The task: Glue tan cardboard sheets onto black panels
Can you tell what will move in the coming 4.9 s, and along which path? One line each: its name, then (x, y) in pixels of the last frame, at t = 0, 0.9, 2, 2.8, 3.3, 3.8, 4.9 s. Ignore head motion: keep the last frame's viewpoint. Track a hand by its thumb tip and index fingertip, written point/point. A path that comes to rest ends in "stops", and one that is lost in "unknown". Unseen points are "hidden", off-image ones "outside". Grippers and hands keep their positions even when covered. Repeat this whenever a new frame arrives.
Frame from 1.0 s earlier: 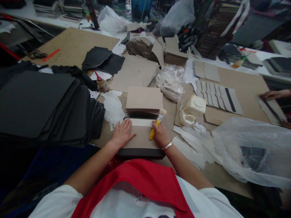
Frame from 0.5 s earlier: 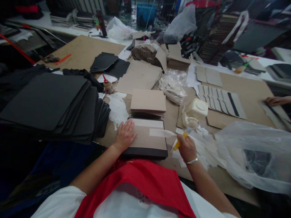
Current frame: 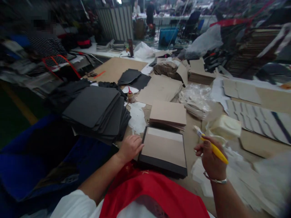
yellow-handled glue brush: (211, 145) (181, 124) (158, 134) (201, 176) (165, 105) (194, 101) (191, 120)
black panel: (86, 106) (148, 130) (162, 164) stops
tan cardboard sheet: (168, 113) (168, 113) (168, 113) (168, 113) (168, 113) (168, 113) (162, 89)
left hand: (142, 145)/(141, 142) (122, 164)/(133, 159) (159, 169)/(163, 162) (161, 169)/(164, 161) (176, 131)/(175, 120) (174, 127)/(174, 120) (156, 103)/(155, 97)
right hand: (205, 142)/(203, 136) (176, 120)/(173, 123) (153, 132)/(155, 135) (195, 178)/(191, 176) (162, 102)/(162, 106) (191, 98)/(187, 101) (183, 119)/(184, 118)

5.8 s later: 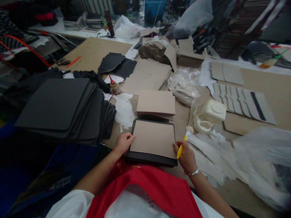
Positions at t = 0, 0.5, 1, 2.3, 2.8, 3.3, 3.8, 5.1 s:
yellow-handled glue brush: (182, 145) (182, 144) (181, 142) (185, 131) (169, 124) (229, 149) (196, 168) (180, 137)
left hand: (134, 136)/(132, 141) (136, 136)/(131, 141) (137, 136)/(132, 141) (139, 139)/(143, 138) (144, 144)/(145, 138) (146, 145)/(144, 139) (147, 146)/(146, 139) (145, 133)/(144, 138)
right hand: (174, 144)/(176, 144) (174, 144)/(176, 143) (174, 145)/(175, 143) (181, 131)/(180, 127) (165, 121)/(165, 123) (223, 145)/(217, 137) (192, 172)/(189, 167) (169, 142)/(172, 140)

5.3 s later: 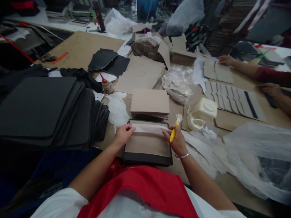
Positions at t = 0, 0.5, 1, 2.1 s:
left hand: (135, 128)/(132, 133) (134, 124)/(131, 128) (135, 125)/(130, 129) (141, 127)/(142, 117)
right hand: (165, 132)/(170, 130) (162, 129)/(167, 125) (163, 130)/(165, 125) (167, 130)/(167, 126)

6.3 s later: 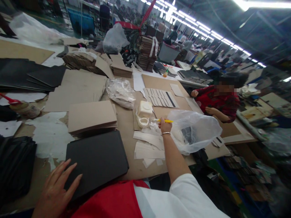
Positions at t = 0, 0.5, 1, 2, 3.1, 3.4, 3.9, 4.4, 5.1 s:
yellow-handled glue brush: (164, 121) (152, 120) (150, 126) (85, 108) (121, 110) (130, 108) (119, 126) (127, 134) (126, 147)
tan cardboard sheet: (92, 116) (92, 116) (92, 116) (92, 116) (92, 116) (95, 114) (76, 106) (91, 126) (98, 155)
left hand: (70, 182)/(86, 173) (66, 185)/(79, 178) (74, 179)/(75, 168) (105, 132)/(100, 120) (97, 124)/(96, 119) (97, 125)/(95, 121) (70, 128)/(66, 126) (60, 152)/(64, 146) (63, 175)/(64, 181)
right hand: (160, 119)/(156, 121) (148, 119)/(147, 121) (150, 127)/(149, 125) (78, 107)/(83, 109) (117, 109)/(118, 110) (126, 105)/(126, 106) (111, 127)/(113, 125) (117, 136)/(123, 133) (119, 151)/(122, 148)

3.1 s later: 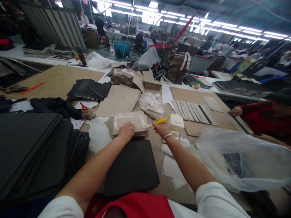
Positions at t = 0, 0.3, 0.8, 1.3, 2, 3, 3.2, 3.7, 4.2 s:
yellow-handled glue brush: (156, 123) (167, 123) (156, 138) (164, 148) (159, 160) (158, 158) (156, 157) stops
tan cardboard sheet: (130, 122) (131, 122) (124, 116) (131, 134) (131, 161) stops
left hand: (133, 133)/(133, 128) (133, 133)/(132, 129) (123, 134)/(120, 132) (117, 152)/(117, 148) (108, 171)/(107, 177) (110, 173)/(107, 179) stops
right hand: (153, 121)/(153, 123) (165, 120)/(162, 119) (149, 138)/(150, 136) (154, 148)/(159, 145) (152, 162)/(154, 160) (152, 162)/(153, 158) stops

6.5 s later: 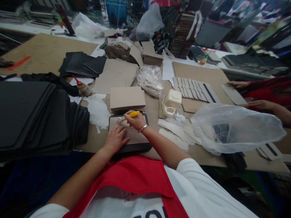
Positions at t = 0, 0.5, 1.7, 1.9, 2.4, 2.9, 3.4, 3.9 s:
yellow-handled glue brush: (129, 116) (175, 122) (166, 133) (156, 127) (149, 113) (148, 114) (151, 113) (152, 119)
white paper strip: hidden hidden (154, 136) (138, 130) (129, 119) (128, 119) (128, 119) (131, 119)
left hand: (128, 138)/(126, 131) (126, 137)/(125, 131) (153, 135)/(151, 135) (129, 127)/(127, 128) (113, 119)/(114, 119) (113, 118)/(111, 114) (113, 118)/(110, 112) (124, 130)/(120, 120)
right hand: (126, 114)/(127, 116) (171, 121)/(169, 119) (157, 139)/(160, 134) (149, 131)/(151, 127) (141, 117)/(146, 113) (140, 119)/(143, 115) (145, 117)/(146, 113) (147, 124)/(145, 120)

